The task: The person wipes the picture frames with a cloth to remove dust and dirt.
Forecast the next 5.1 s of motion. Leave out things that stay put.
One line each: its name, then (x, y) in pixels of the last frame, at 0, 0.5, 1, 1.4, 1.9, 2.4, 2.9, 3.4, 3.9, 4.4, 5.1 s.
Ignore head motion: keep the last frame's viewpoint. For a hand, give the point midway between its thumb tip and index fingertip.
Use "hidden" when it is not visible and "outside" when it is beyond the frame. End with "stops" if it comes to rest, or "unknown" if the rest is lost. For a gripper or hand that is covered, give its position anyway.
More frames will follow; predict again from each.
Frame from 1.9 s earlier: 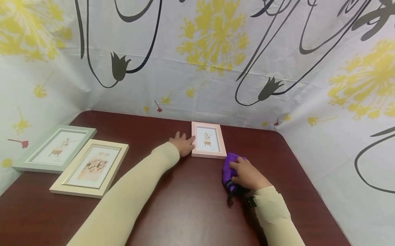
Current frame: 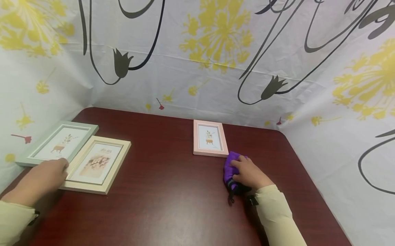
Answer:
cream picture frame: (96, 165) (122, 159) (149, 156) (159, 164) (164, 169) (164, 170) (164, 173) stops
purple cloth: (233, 170) (234, 171) (233, 170) (234, 170) (233, 170) (234, 170) (233, 171) (229, 170) (186, 187) (182, 191) (183, 168)
left hand: (68, 173) (102, 163) (132, 164) (143, 174) (149, 168) (149, 170) (150, 173) (150, 175) stops
right hand: (236, 172) (237, 173) (236, 173) (237, 173) (236, 172) (236, 172) (235, 171) (232, 167) (190, 188) (185, 196) (185, 170)

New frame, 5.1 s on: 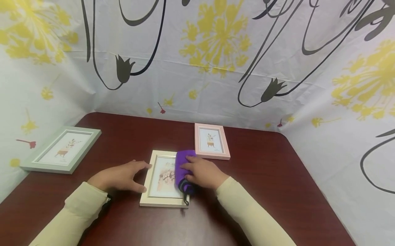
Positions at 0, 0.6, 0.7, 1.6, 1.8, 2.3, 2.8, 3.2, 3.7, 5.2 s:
purple cloth: (185, 170) (185, 165) (186, 165) (184, 191) (184, 191) (184, 169) (185, 165) (184, 174) (183, 189) (182, 155)
right hand: (187, 172) (187, 167) (187, 168) (186, 194) (186, 192) (186, 171) (186, 165) (186, 176) (186, 192) (185, 155)

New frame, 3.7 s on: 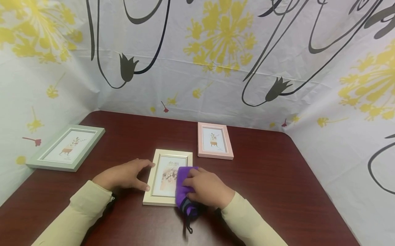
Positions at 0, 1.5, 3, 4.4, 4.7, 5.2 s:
purple cloth: (186, 189) (186, 155) (171, 160) (181, 161) (176, 161) (169, 161)
right hand: (189, 192) (189, 154) (173, 161) (185, 162) (178, 163) (171, 163)

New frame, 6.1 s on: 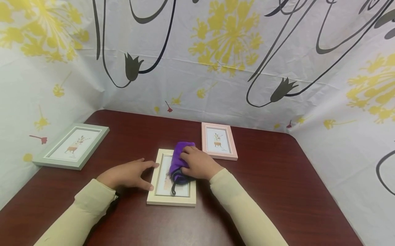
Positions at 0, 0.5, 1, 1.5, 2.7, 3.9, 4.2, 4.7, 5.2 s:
cream picture frame: (173, 176) (173, 176) (173, 176) (173, 176) (175, 167) (175, 165) stops
purple cloth: (181, 162) (175, 161) (173, 161) (179, 161) (174, 181) (175, 185) (184, 182) (185, 182) (175, 185)
right hand: (184, 164) (174, 166) (173, 165) (182, 162) (179, 183) (172, 197) (183, 195) (183, 193) (170, 193)

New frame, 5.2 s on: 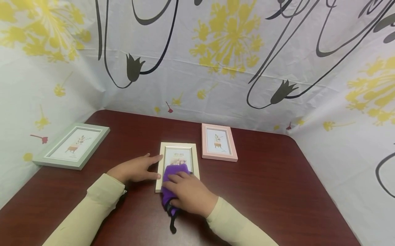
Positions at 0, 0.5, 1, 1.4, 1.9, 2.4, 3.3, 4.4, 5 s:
cream picture frame: (178, 167) (178, 166) (178, 167) (178, 166) (178, 166) (178, 166) (178, 167) (178, 154) (180, 138)
purple cloth: (175, 186) (189, 184) (180, 186) (174, 186) (185, 186) (188, 181) (257, 169) stops
right hand: (170, 194) (186, 194) (176, 195) (169, 194) (181, 194) (191, 185) (257, 168) (254, 170) (254, 170)

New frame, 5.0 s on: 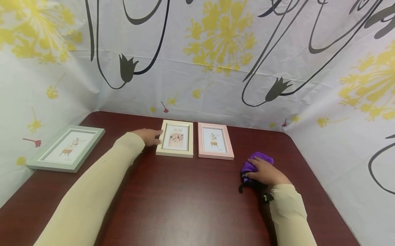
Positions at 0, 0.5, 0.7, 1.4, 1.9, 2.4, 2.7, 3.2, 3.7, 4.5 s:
pale green picture frame: (68, 148) (68, 148) (68, 148) (68, 149) (83, 154) (98, 159) (107, 162) (118, 172) (134, 183) (180, 186)
left hand: (165, 136) (163, 134) (150, 130) (67, 141) unknown

